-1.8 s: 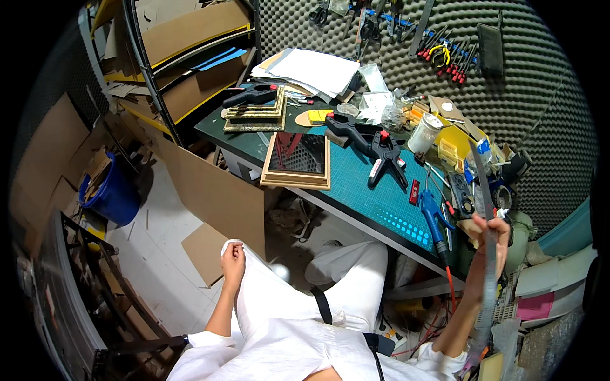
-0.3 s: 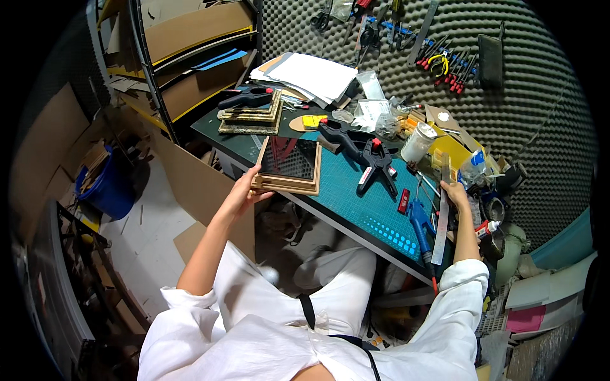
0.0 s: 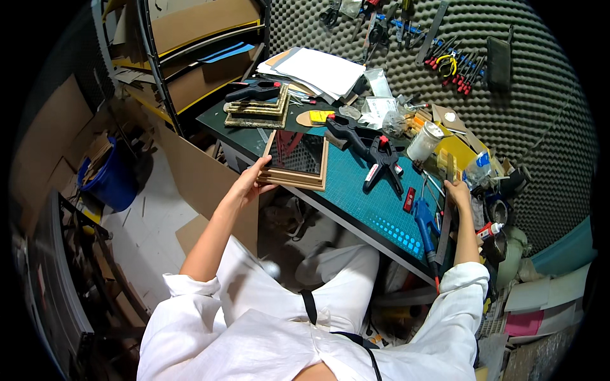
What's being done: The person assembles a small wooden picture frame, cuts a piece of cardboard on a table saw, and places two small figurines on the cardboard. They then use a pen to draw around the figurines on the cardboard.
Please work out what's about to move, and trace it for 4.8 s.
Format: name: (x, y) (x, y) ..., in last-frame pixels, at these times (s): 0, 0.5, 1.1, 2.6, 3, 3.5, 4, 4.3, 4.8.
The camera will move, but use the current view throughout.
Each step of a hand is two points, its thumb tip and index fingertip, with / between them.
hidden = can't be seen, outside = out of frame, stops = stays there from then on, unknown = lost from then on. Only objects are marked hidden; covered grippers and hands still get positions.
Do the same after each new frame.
small dark figurine: hidden hidden (416, 163) (347, 175) (353, 175) (355, 177) (351, 177) hidden hidden
left hand: (269, 156)/(274, 169) (271, 154)/(275, 164) (272, 156)/(277, 164) (272, 171)/(263, 161) (271, 173)/(262, 156) (273, 175)/(264, 153) (236, 244)/(228, 233) (173, 328)/(173, 323) outside
right hand: (445, 180)/(452, 191) (442, 173)/(452, 170) (412, 168)/(420, 161) (345, 181)/(351, 166) (351, 182)/(358, 168) (355, 184)/(362, 169) (354, 190)/(368, 168) (213, 168)/(216, 145) (69, 275)/(61, 265)

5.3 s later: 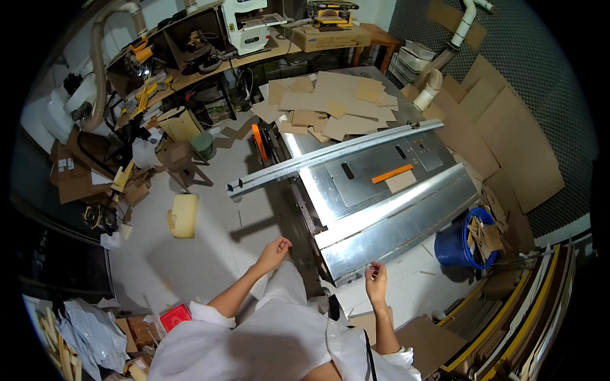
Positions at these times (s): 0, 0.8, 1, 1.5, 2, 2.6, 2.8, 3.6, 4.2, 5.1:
small rectangular grey cardboard sheet: (305, 102) (305, 103) (313, 91) (346, 146) (325, 212) (303, 184) (303, 182) (305, 189) (309, 147) (295, 98)
left hand: (288, 246)/(288, 246) (281, 121)/(276, 123) (289, 116)/(290, 115) (308, 157)/(312, 157) (304, 174)/(308, 172) (293, 204)/(308, 193) (291, 202)/(308, 190) (290, 200)/(309, 191) (297, 159)/(301, 147) (318, 100)/(311, 100)
right hand: (368, 270)/(373, 264) (356, 253)/(362, 254) (352, 239)/(359, 239) (358, 219)/(365, 222) (319, 260)/(318, 260) (268, 232)/(266, 231) (268, 229)/(265, 227) (267, 224)/(262, 222) (290, 205)/(287, 205) (303, 188)/(302, 190)

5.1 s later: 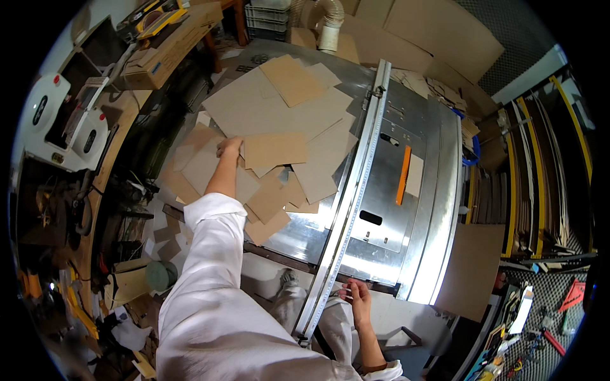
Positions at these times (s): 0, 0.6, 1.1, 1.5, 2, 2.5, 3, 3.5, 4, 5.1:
grey cardboard workpiece: (262, 108) (180, 114) (279, 218) (394, 265) (419, 283) (434, 281) (460, 282) (449, 277) (445, 282) (403, 277)
tan rectangular cardboard piece: (275, 150) (284, 127) (286, 132) stops
left hand: (238, 137)/(229, 143) (143, 115)/(141, 119) (254, 281)/(256, 278) (303, 266)/(306, 258) (351, 304)/(354, 289) (357, 300)/(358, 283) (366, 293)/(368, 278) (363, 296)/(358, 274) (415, 260)/(407, 230) (322, 251)/(318, 237)
right hand: (354, 283)/(349, 281) (351, 287)/(345, 285) (358, 288)/(349, 281) (424, 319)/(416, 314) (429, 329)/(423, 325) (443, 332)/(442, 325) (461, 341)/(465, 329) (465, 323)/(465, 314) (466, 320)/(462, 312) (445, 304)/(447, 301)

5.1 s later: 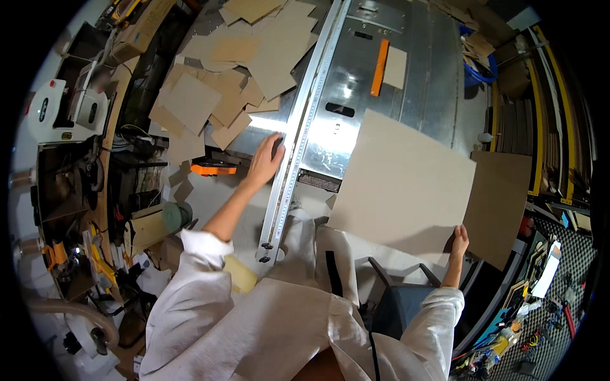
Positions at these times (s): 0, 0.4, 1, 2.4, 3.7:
grey cardboard workpiece: (405, 189) (403, 181) (391, 171) (391, 171) (393, 177)
aluminium saw fence with measuring scale: (300, 119) (302, 129) (300, 136) (300, 144) (310, 73)
left hand: (283, 148)/(279, 135) (292, 147)/(293, 125) (291, 149)/(291, 126) (292, 149)/(291, 127) (206, 178)/(208, 178)
right hand: (457, 226)/(460, 223) (444, 209)/(463, 208) (277, 221)/(293, 216) (275, 214)/(299, 206) (387, 237)/(384, 238)

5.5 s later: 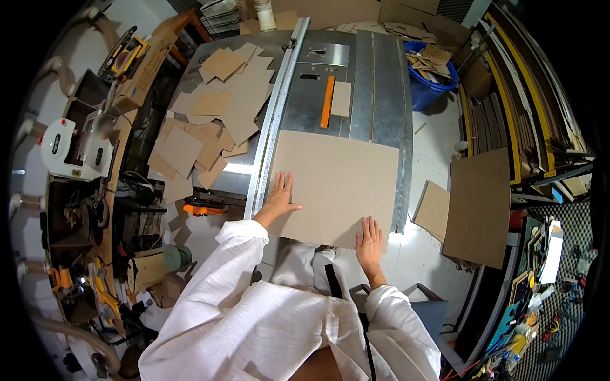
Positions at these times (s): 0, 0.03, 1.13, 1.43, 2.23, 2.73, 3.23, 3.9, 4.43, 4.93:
grey cardboard workpiece: (334, 189) (334, 188) (339, 137) (341, 120) (344, 87) (315, 76) (317, 64) (258, 62) (231, 105) (320, 166)
large grey cardboard offcut: hidden hidden hidden hidden hidden (379, 113) (379, 178) (362, 152) (275, 140) (216, 136)
narrow cardboard scrap: (341, 98) (341, 98) (344, 73) (345, 61) (346, 37) stops
left hand: (300, 209)/(289, 173) (300, 209)/(289, 173) (306, 154)/(300, 123) (309, 135)/(303, 107) unknown
right hand: (361, 235)/(366, 219) (361, 234)/(366, 219) (374, 177)/(375, 163) (379, 160)/(377, 143) (382, 121)/(378, 105) (393, 164)/(392, 143) (373, 226)/(407, 225) (378, 205)/(380, 198) (265, 151)/(262, 150) (388, 195)/(391, 188)

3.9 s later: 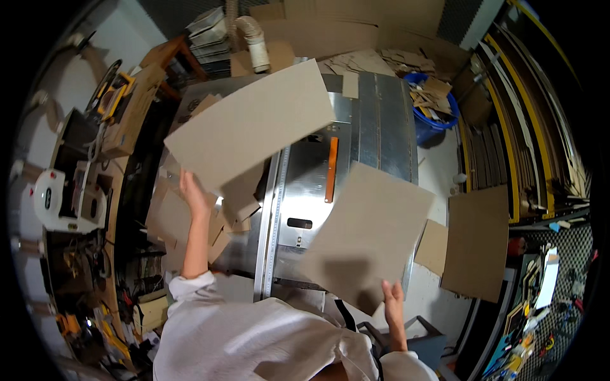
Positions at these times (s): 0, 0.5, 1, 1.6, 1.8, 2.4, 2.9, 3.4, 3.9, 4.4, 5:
grey cardboard workpiece: (253, 122) (225, 184) (328, 249) (337, 253) (339, 249) (335, 224) (337, 183) (313, 153) (315, 140) (237, 197) (230, 287)
large grey cardboard offcut: (369, 236) (278, 220) (214, 207) stops
small square cardboard offcut: hidden hidden hidden hidden hidden hidden hidden (363, 161) (374, 246) (339, 268) (221, 223)
left hand: (190, 171)/(194, 164) (184, 255)/(188, 253) (269, 251)/(265, 241) (281, 244)/(289, 233) (278, 248)/(288, 233) (303, 244)/(306, 215) (308, 203)/(312, 174) (311, 176)/(314, 148) (308, 159)/(313, 139) (215, 213)/(218, 208) (220, 305)/(223, 299)
right hand: (382, 283)/(383, 273) (269, 235)/(265, 229) (391, 271)/(394, 261) (395, 262)/(398, 249) (393, 258)/(401, 245) (374, 248)/(374, 232) (381, 209)/(377, 189) (386, 187)/(380, 167) (367, 282)/(384, 261) (353, 302)/(348, 286) (256, 264)/(256, 259)

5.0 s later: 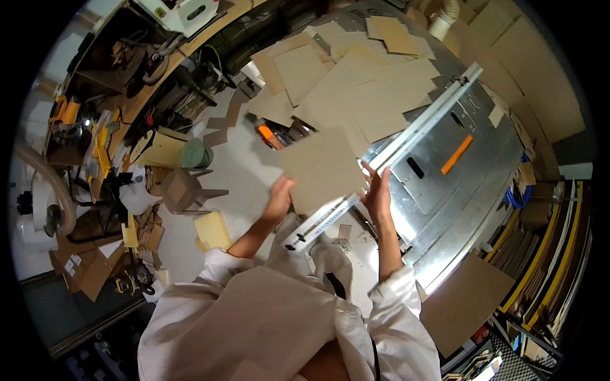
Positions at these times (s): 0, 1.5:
grey cardboard workpiece: (323, 170) (408, 363)
right hand: (379, 169)/(369, 165) (394, 380)/(399, 374)

